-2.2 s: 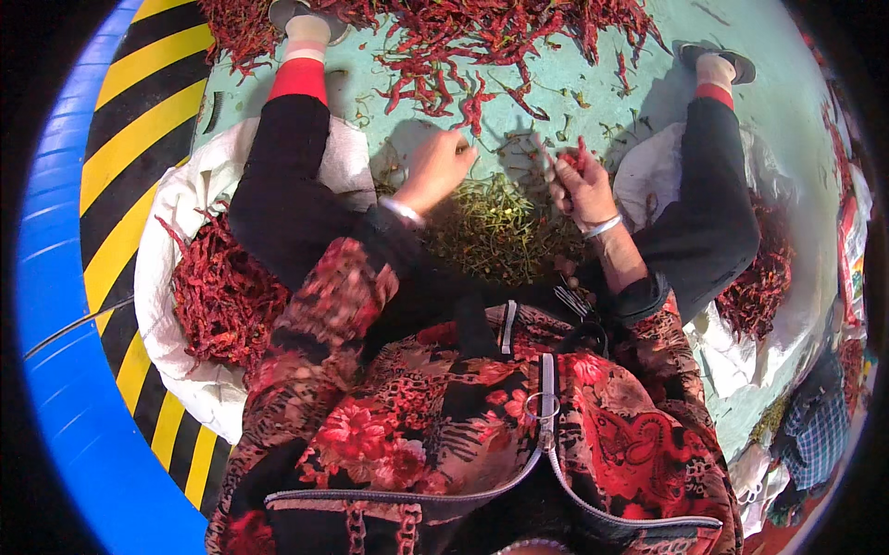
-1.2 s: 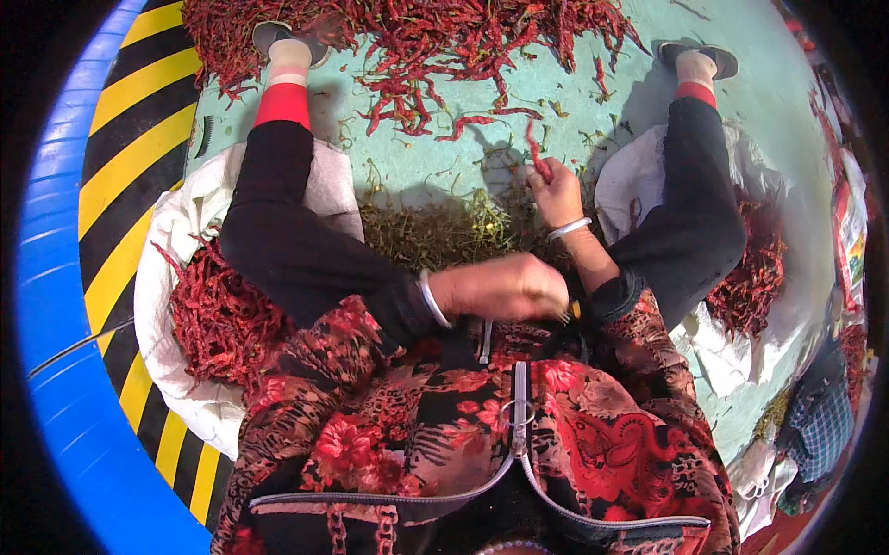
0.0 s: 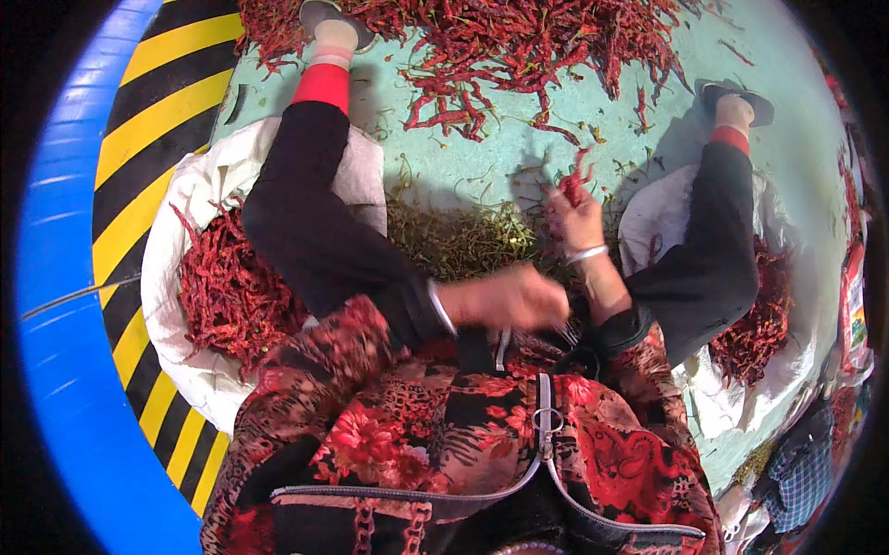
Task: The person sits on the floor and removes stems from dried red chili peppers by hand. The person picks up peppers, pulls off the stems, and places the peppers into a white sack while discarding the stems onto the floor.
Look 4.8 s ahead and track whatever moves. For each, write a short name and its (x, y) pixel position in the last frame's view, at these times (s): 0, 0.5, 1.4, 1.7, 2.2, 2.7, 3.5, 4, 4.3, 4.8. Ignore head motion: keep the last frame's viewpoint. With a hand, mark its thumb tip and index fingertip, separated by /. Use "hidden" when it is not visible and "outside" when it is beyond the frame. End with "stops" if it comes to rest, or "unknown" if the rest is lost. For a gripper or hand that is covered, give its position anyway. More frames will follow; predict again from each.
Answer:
bunch of dried red chilies: (572, 186) (568, 183) (561, 201) (610, 184) (584, 189) (557, 212) (575, 201) (523, 181) (568, 159) (544, 154)
left hand: (557, 323)/(556, 319) (462, 102)/(468, 92) (527, 218)/(520, 221) (545, 279)/(566, 263) (515, 199)/(511, 196) (533, 256)/(531, 257) (512, 143)/(507, 141) (497, 208)/(494, 211) (514, 247)/(528, 231) (460, 113)/(451, 106)
right hand: (552, 192)/(553, 194) (544, 190)/(549, 193) (531, 204)/(535, 196) (589, 179)/(584, 183) (559, 191)/(558, 204) (532, 217)/(534, 217) (552, 202)/(550, 204) (503, 193)/(507, 179) (550, 171)/(551, 171) (519, 158)/(525, 169)

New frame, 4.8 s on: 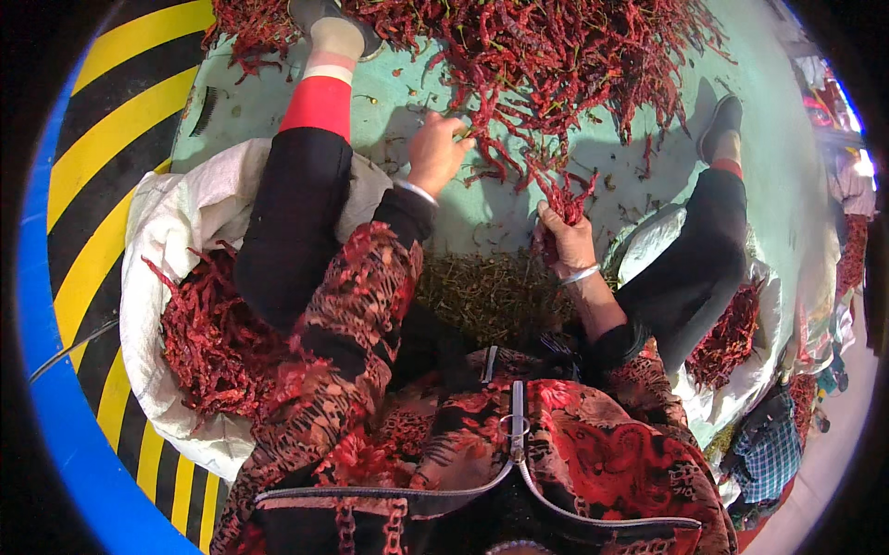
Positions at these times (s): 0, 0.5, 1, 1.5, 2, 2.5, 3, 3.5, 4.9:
bunch of dried red chilies: (565, 203) (533, 177) (523, 191) (570, 185) (549, 191) (552, 205) (581, 198) (546, 212) hidden
left hand: (471, 142)/(461, 133) (507, 218)/(504, 224) (497, 235)/(497, 247) (471, 195)/(461, 175) (471, 151)/(465, 146) (541, 327)/(547, 323) (454, 135)/(446, 127) (524, 256)/(523, 254) (504, 180)/(504, 168)
right hand: (541, 205)/(544, 215) (514, 193)/(514, 198) (507, 219)/(504, 213) (549, 193)/(548, 195) (526, 208)/(529, 207) (536, 219)/(533, 220) (557, 210)/(558, 204) (524, 232)/(530, 216) (548, 207)/(538, 207)

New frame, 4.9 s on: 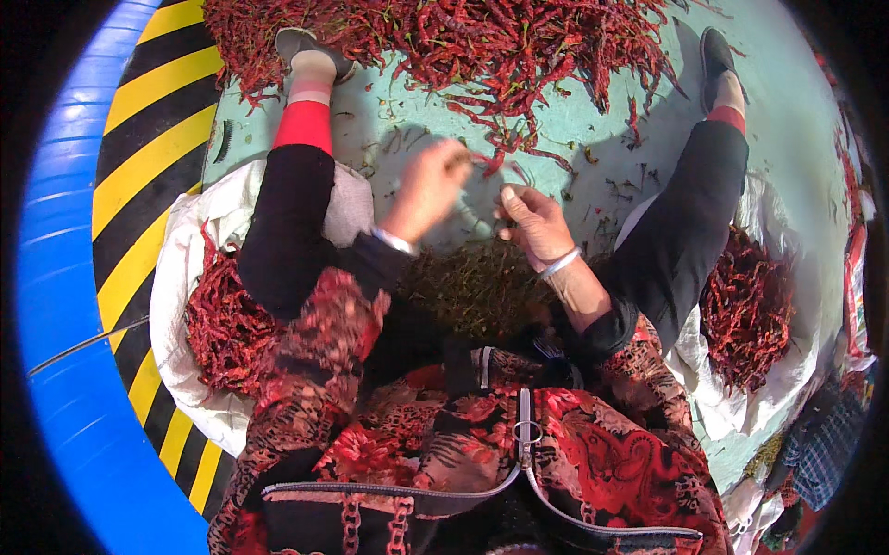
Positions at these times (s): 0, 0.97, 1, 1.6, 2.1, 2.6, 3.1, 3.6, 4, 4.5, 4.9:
small bunch of dried red chilies: (489, 161) (515, 190) (515, 194) (507, 220) (520, 236) (533, 252) (513, 259) (521, 240) (527, 224) (521, 205) (564, 202)
long dried red chili: hidden (467, 125) (467, 125) (467, 125) (467, 125) (467, 125) (467, 125) (467, 125) (467, 125) (528, 180) (564, 169)
left hand: (468, 172)/(466, 160) (498, 215)/(496, 204) (497, 223)/(497, 210) (482, 216)/(487, 217) (434, 211)/(434, 226) (509, 204)/(500, 200) (495, 246)/(495, 241) (508, 291)/(496, 291) (432, 143)/(431, 123) (489, 223)/(486, 218) (449, 241)/(450, 216)
right hand: (507, 190)/(500, 192) (510, 184)/(506, 202) (512, 187)/(506, 204) (483, 227)/(479, 232) (441, 321)/(446, 318) (524, 229)/(520, 238) (492, 260)/(494, 271) (508, 266)/(509, 264) (502, 228)/(509, 239) (499, 205)/(500, 214) (540, 201)/(540, 204)

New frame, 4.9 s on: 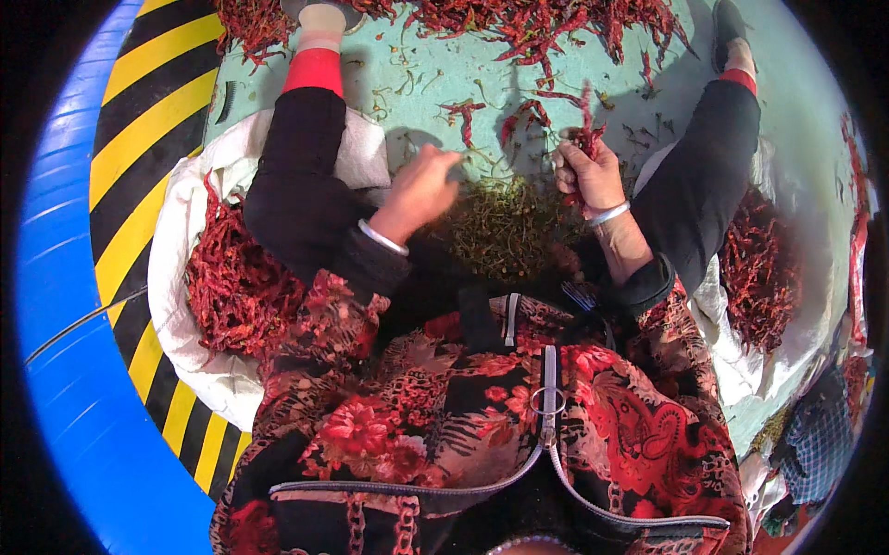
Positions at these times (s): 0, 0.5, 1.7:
small bunch of dried red chilies: (586, 142) (532, 149) (575, 129)
small dried red chili: (456, 108) (456, 108) (472, 91)
left hand: (467, 180)/(468, 155) (509, 174)/(504, 166) (485, 99)/(481, 93)
right hand: (562, 139)/(562, 143) (515, 161)/(515, 157) (548, 126)/(548, 141)

